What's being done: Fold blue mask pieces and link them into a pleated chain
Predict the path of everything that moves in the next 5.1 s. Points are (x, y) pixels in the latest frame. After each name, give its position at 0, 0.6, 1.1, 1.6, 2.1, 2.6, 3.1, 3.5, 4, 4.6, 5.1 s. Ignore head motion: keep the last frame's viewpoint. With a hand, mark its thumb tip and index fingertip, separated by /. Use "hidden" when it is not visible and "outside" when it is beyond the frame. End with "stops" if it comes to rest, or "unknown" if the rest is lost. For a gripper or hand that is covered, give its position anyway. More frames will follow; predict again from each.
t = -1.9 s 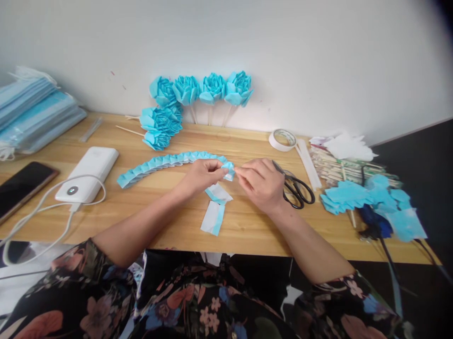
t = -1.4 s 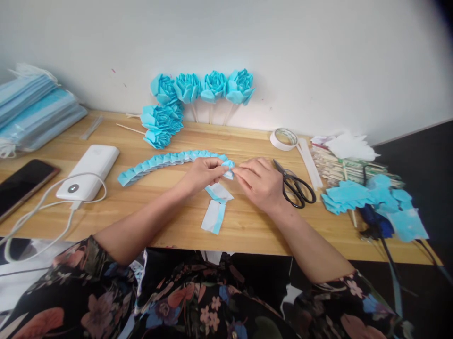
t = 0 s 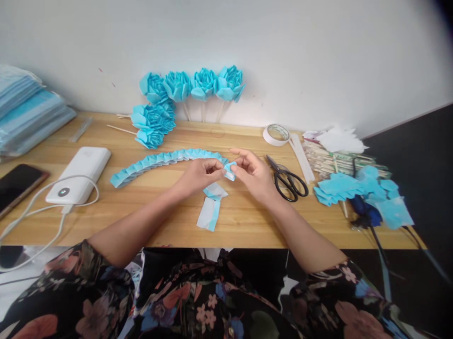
small folded blue mask petal: (230, 170) (228, 163) stops
right hand: (231, 167)/(229, 152) (231, 168)/(227, 151) (229, 170)/(223, 155) (232, 167)/(229, 152) (228, 172)/(224, 155) (236, 165)/(232, 150) (231, 167)/(230, 171) (231, 170)/(229, 173) (231, 169)/(228, 172) (230, 167)/(230, 152) (230, 168)/(228, 154)

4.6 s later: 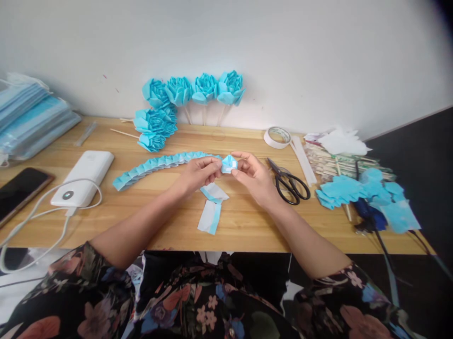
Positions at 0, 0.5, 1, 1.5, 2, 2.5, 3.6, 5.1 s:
small folded blue mask petal: (229, 164) (227, 166) (224, 172) (220, 168) (213, 158) (219, 158) (221, 159) (216, 164)
left hand: (227, 166)/(220, 175) (229, 170)/(220, 175) (228, 168)/(223, 173) (223, 163)/(220, 168) (212, 152)/(212, 157) (217, 159)/(218, 161) (219, 159)/(219, 163) (222, 162)/(217, 166)
right hand: (231, 170)/(231, 155) (230, 171)/(228, 157) (226, 176)/(226, 154) (223, 167)/(220, 152) (220, 161)/(216, 168) (220, 161)/(220, 168) (221, 162)/(223, 169) (217, 166)/(216, 150)

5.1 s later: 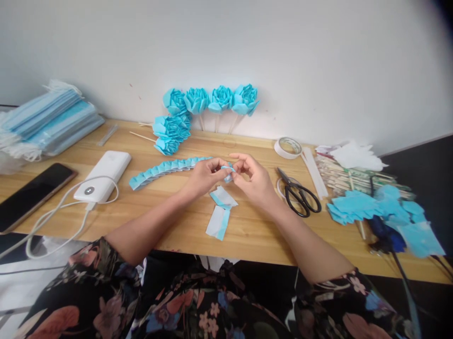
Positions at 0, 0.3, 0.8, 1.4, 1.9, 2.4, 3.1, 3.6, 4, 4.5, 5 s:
small folded blue mask petal: (229, 171) (232, 170) (232, 165) (231, 165) (232, 156) (223, 150) (223, 158) (223, 158) (222, 157) (227, 154) (226, 153)
left hand: (235, 170)/(229, 173) (224, 155)/(229, 163) (234, 171)/(226, 175) (233, 167)/(227, 170) (230, 161)/(225, 168) (224, 158)/(217, 166) (226, 164)/(223, 171) (225, 163)/(223, 170) (226, 163)/(222, 170) (226, 162)/(222, 170) (223, 159)/(220, 168)
right hand: (230, 173)/(229, 158) (235, 168)/(235, 151) (241, 163)/(238, 149) (237, 165)/(233, 153) (232, 153)/(231, 140) (234, 156)/(232, 160) (229, 163)/(227, 165) (230, 163)/(227, 166) (233, 162)/(227, 164) (231, 162)/(227, 148) (230, 163)/(227, 158)

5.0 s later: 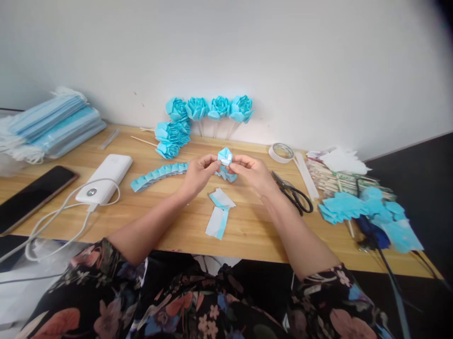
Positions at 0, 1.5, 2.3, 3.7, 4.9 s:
left hand: (222, 162)/(219, 170) (223, 165)/(224, 167) (221, 165)/(223, 168) (176, 196)/(180, 199) (230, 148)/(226, 152)
right hand: (228, 166)/(226, 161) (228, 167)/(227, 171) (227, 167)/(227, 172) (230, 163)/(232, 166) (242, 155)/(240, 160)

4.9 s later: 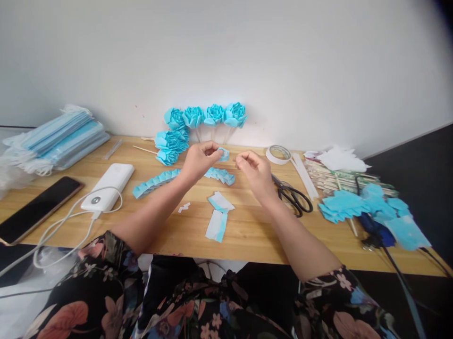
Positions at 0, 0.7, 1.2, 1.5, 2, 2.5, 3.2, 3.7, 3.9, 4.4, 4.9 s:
small folded blue mask petal: (224, 154) (230, 158) (230, 159) (229, 159) (228, 159) (227, 159) (210, 152) (208, 150) (209, 151) (215, 161) (219, 166)
tiny white tape backing scrap: hidden hidden hidden hidden hidden hidden (199, 190) (184, 202) (184, 197) stops
left hand: (224, 152)/(221, 156) (229, 159)/(229, 162) (227, 159)/(229, 162) (227, 158)/(227, 163) (227, 159)/(228, 164) (228, 159)/(226, 162) (210, 146)/(207, 151) (210, 145)/(205, 151) (209, 146)/(206, 152) (216, 154)/(213, 161) (220, 156)/(217, 165)
right hand: (236, 158)/(235, 163) (232, 161)/(231, 165) (230, 161)/(231, 165) (231, 162)/(231, 166) (231, 162)/(230, 166) (231, 161)/(229, 165) (205, 191)/(202, 195) (190, 201)/(184, 207) (186, 201)/(182, 204) (222, 164)/(219, 167) (227, 163)/(226, 165)

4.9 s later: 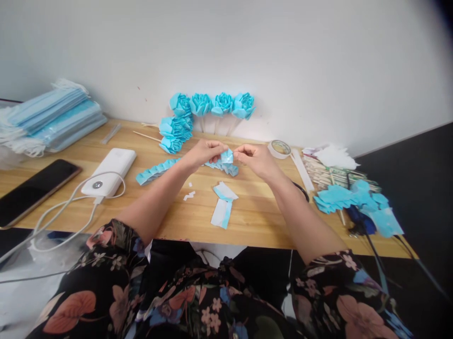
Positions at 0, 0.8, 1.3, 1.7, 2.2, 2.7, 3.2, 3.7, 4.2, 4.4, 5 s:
small folded blue mask petal: (227, 156) (257, 153) (249, 155) (245, 156) (245, 156) (250, 156) (254, 155) (253, 164) (243, 168) stops
pleated blue petal chain: (173, 165) (173, 165) (179, 163) (181, 164) (182, 164) (187, 163) stops
left hand: (229, 146)/(224, 155) (233, 167)/(234, 168) (236, 150)/(234, 150) (237, 148)/(236, 149) (237, 148)/(235, 149) (235, 149)/(236, 152) (224, 168)/(229, 171) (224, 170)/(224, 175) stops
right hand: (235, 153)/(234, 156) (263, 154)/(262, 159) (255, 157)/(254, 162) (252, 158)/(251, 162) (251, 159)/(249, 163) (256, 160)/(256, 162) (259, 158)/(260, 159) (258, 167)/(260, 164) (250, 170)/(249, 167) (249, 169)/(250, 167) (246, 172)/(247, 168)

